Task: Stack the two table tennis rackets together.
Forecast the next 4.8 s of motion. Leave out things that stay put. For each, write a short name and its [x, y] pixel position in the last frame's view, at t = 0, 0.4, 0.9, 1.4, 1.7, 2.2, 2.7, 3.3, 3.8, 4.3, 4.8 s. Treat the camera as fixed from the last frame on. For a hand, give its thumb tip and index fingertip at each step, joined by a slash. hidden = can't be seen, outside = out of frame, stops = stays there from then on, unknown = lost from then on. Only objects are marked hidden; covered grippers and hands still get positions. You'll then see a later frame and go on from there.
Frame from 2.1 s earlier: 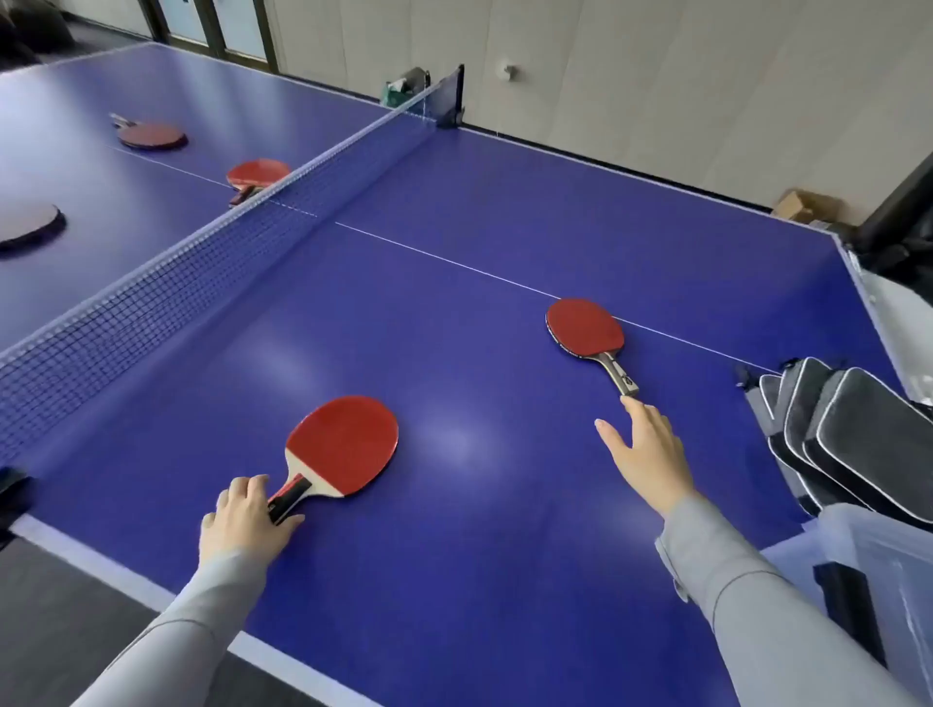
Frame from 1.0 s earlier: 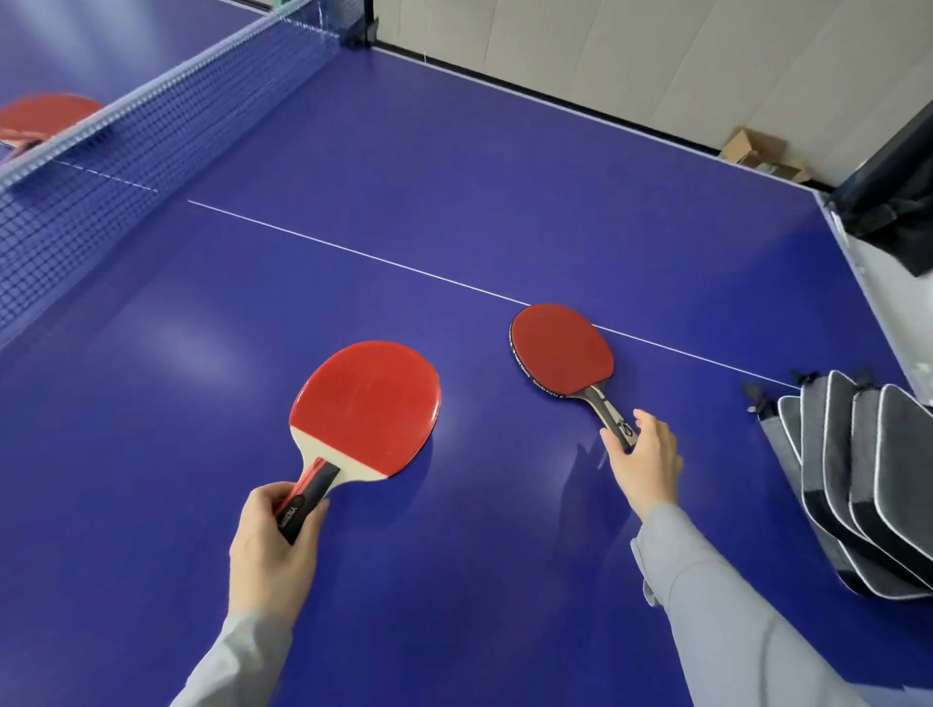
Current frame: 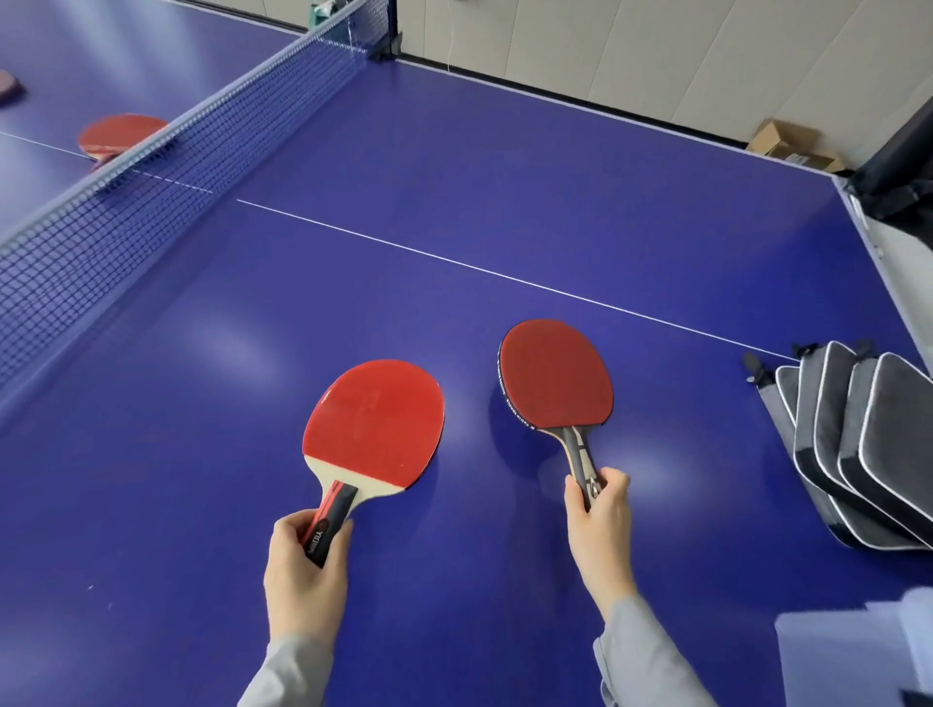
bright red racket with red-and-black handle: [369, 436] [312, 503] [330, 535] [393, 555] [411, 576] [423, 585] [423, 580] [416, 577] [242, 545] outside outside
dark red racket with grey handle: [558, 388] [487, 521] [434, 580] [455, 602] outside hidden hidden hidden hidden hidden hidden
left hand: [345, 524]/[329, 524] [285, 607]/[262, 612] [280, 639]/[256, 645] [348, 653]/[325, 655] [374, 683]/[349, 687] [403, 696]/[374, 698] outside/[380, 685] [376, 706]/[373, 677] [193, 670]/[186, 652] outside outside
right hand: [572, 479]/[588, 485] [484, 644]/[503, 649] [376, 699]/outside [353, 706]/[398, 706] outside outside [483, 645]/[509, 602] [464, 592]/[496, 537] [288, 556]/[324, 507] [22, 521]/[85, 478] [32, 528]/[105, 479]

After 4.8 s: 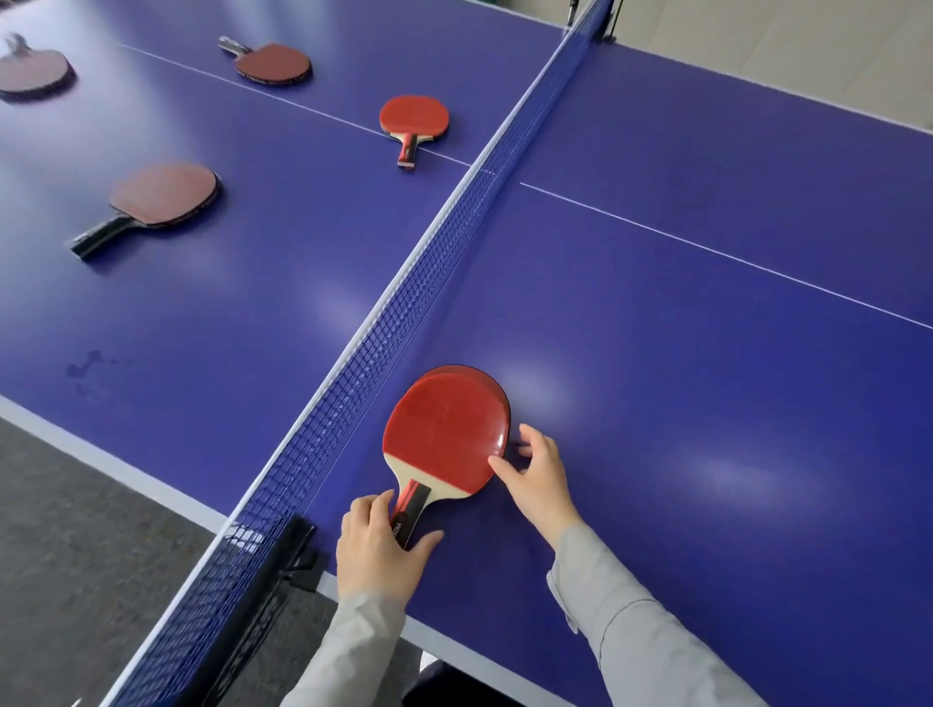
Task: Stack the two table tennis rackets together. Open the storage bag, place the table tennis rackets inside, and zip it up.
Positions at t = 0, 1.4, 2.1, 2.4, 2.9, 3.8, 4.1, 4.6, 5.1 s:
left hand: [437, 530]/[393, 493] outside outside outside outside outside outside outside outside
right hand: [490, 456]/[518, 423] outside outside outside outside outside outside outside outside

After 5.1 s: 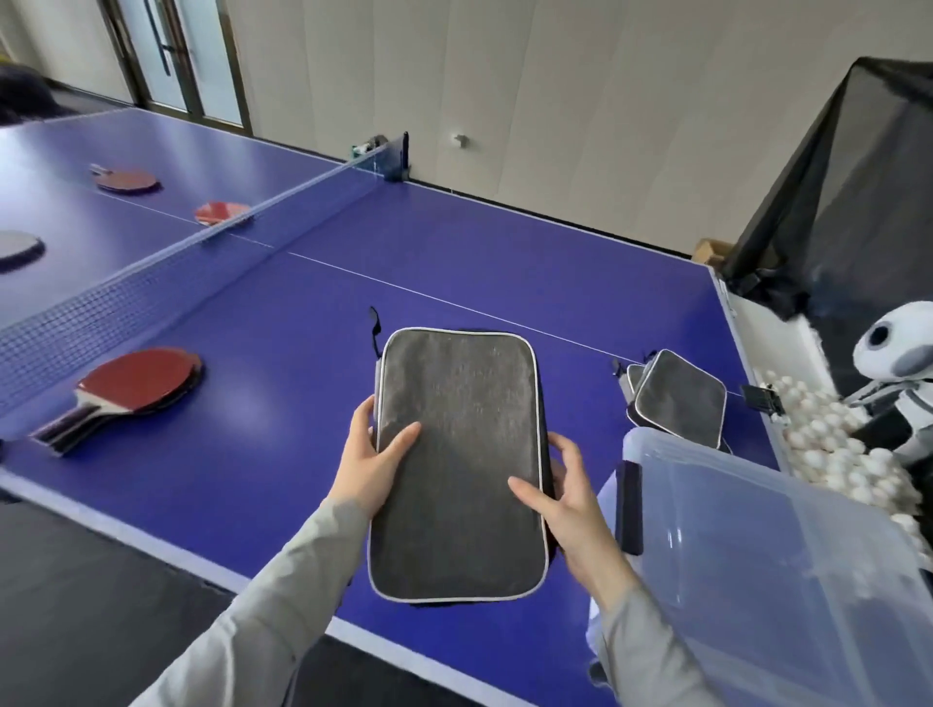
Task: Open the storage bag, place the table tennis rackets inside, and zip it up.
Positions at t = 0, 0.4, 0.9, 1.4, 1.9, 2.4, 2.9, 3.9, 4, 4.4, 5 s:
grey zippered racket bag with white piping: [459, 465] [328, 462] [312, 374] [293, 338] [256, 307] [269, 314] [279, 322] [298, 301] [299, 302] [311, 299] [311, 299]
left hand: [418, 426]/[390, 395] [318, 431]/[297, 379] [319, 361]/[316, 312] [303, 333]/[315, 293] [250, 301]/[247, 249] [255, 287]/[243, 242] [264, 283]/[258, 254] [274, 273]/[255, 259] [274, 276]/[256, 267] [283, 281]/[259, 282] [285, 297]/[259, 306]
right hand: [507, 480]/[534, 436] [393, 393]/[400, 366] [330, 294]/[349, 288] [357, 277]/[358, 281] [373, 272]/[374, 276] [386, 289]/[387, 287] [385, 309]/[381, 302] [374, 358]/[360, 348] [367, 371]/[354, 359] [344, 383]/[332, 374] [310, 377]/[303, 369]

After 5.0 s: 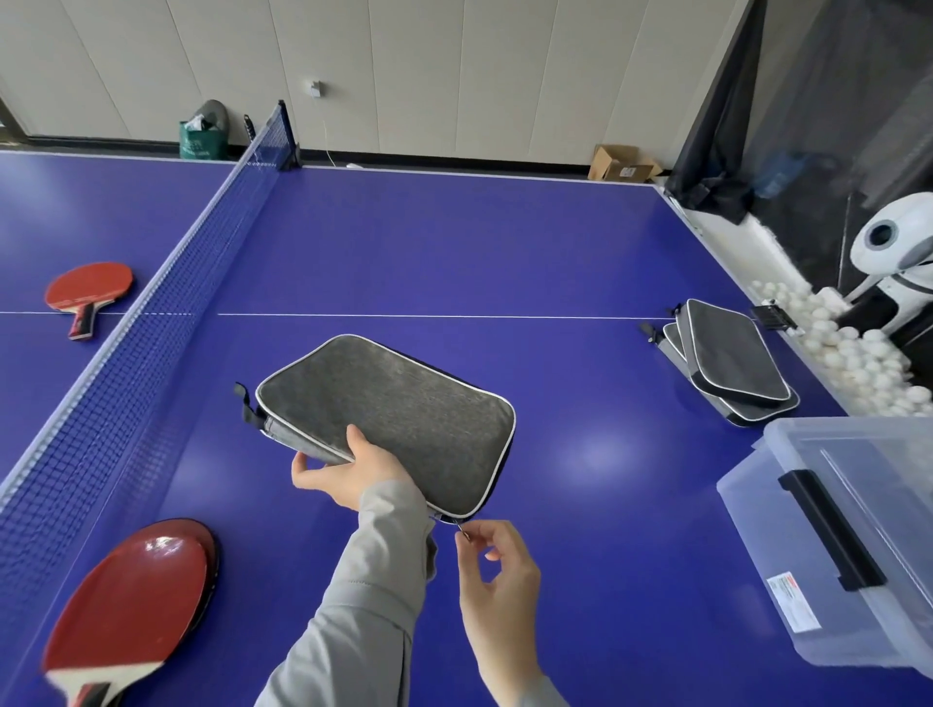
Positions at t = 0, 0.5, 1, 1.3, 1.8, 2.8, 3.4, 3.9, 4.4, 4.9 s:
grey zippered racket bag with white piping: [391, 423] [420, 454] [447, 498] [459, 494] [459, 504] [452, 575] stops
left hand: [346, 428]/[307, 451] [368, 430]/[333, 421] [409, 464]/[395, 446] [483, 460]/[454, 421] [464, 473]/[460, 437] [328, 563]/[319, 519] [417, 586]/[386, 564] [408, 608]/[384, 568] [190, 659]/[122, 634] [125, 700]/outside
right hand: [459, 538]/[455, 539] [543, 472]/[554, 458] [515, 477]/[499, 475] [493, 481]/[483, 474] [469, 496]/[458, 484] [579, 575]/[582, 570] [508, 597]/[523, 543] [503, 610]/[518, 549] [523, 596]/[546, 538] [525, 604]/[549, 553]

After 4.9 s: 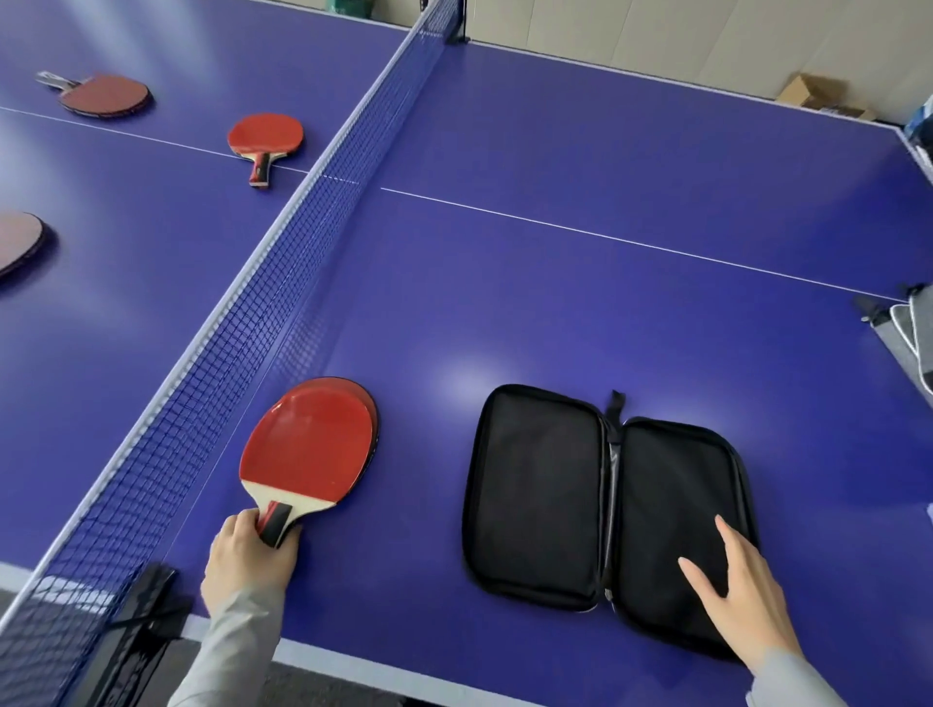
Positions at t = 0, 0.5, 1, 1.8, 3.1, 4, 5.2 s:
bright red racket with red-and-black handle: [303, 459] [308, 451] [493, 431] [770, 523] [839, 538] [892, 529] outside
dark red racket with grey handle: [315, 445] [320, 439] [485, 417] hidden hidden hidden hidden
grey zippered racket bag with white piping: [608, 513] [608, 513] [608, 513] [608, 513] [608, 513] [608, 513] [586, 513]
left hand: [296, 524]/[269, 528] [299, 524]/[276, 532] [457, 498]/[444, 512] [685, 577]/[662, 579] [655, 496]/[609, 476] [671, 507]/[642, 468] [493, 511]/[460, 494]
right hand: [685, 564]/[719, 521] [697, 571]/[732, 533] [729, 575]/[753, 535] [742, 597]/[753, 548] [743, 551]/[750, 517] [734, 536]/[754, 499] [757, 579]/[772, 543]

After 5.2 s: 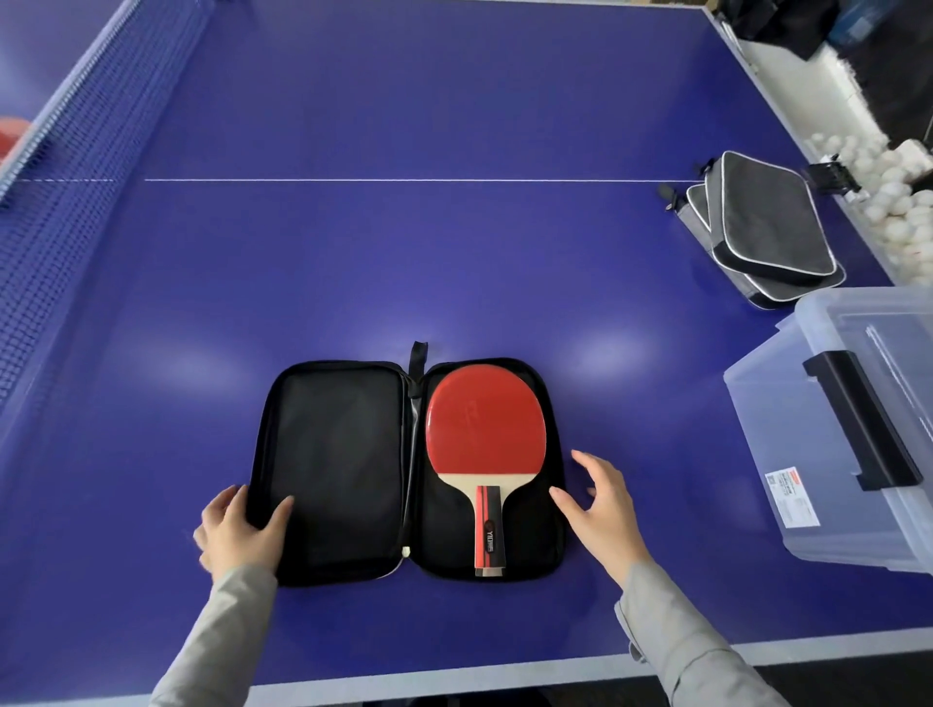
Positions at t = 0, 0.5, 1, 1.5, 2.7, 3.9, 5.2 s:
grey zippered racket bag with white piping: [408, 471] [412, 476] [455, 462] [493, 467] [500, 454] [426, 385] [459, 424]
left hand: [288, 499]/[255, 491] [325, 527]/[314, 466] [448, 519]/[427, 475] [441, 462]/[405, 437] [475, 439]/[427, 419] [406, 388]/[358, 406] [412, 429]/[386, 389]
right hand: [554, 489]/[570, 451] [511, 462]/[506, 440] [471, 456]/[482, 433] [552, 469]/[555, 455] [581, 469]/[597, 436] [538, 483]/[543, 494] [562, 401]/[560, 398]

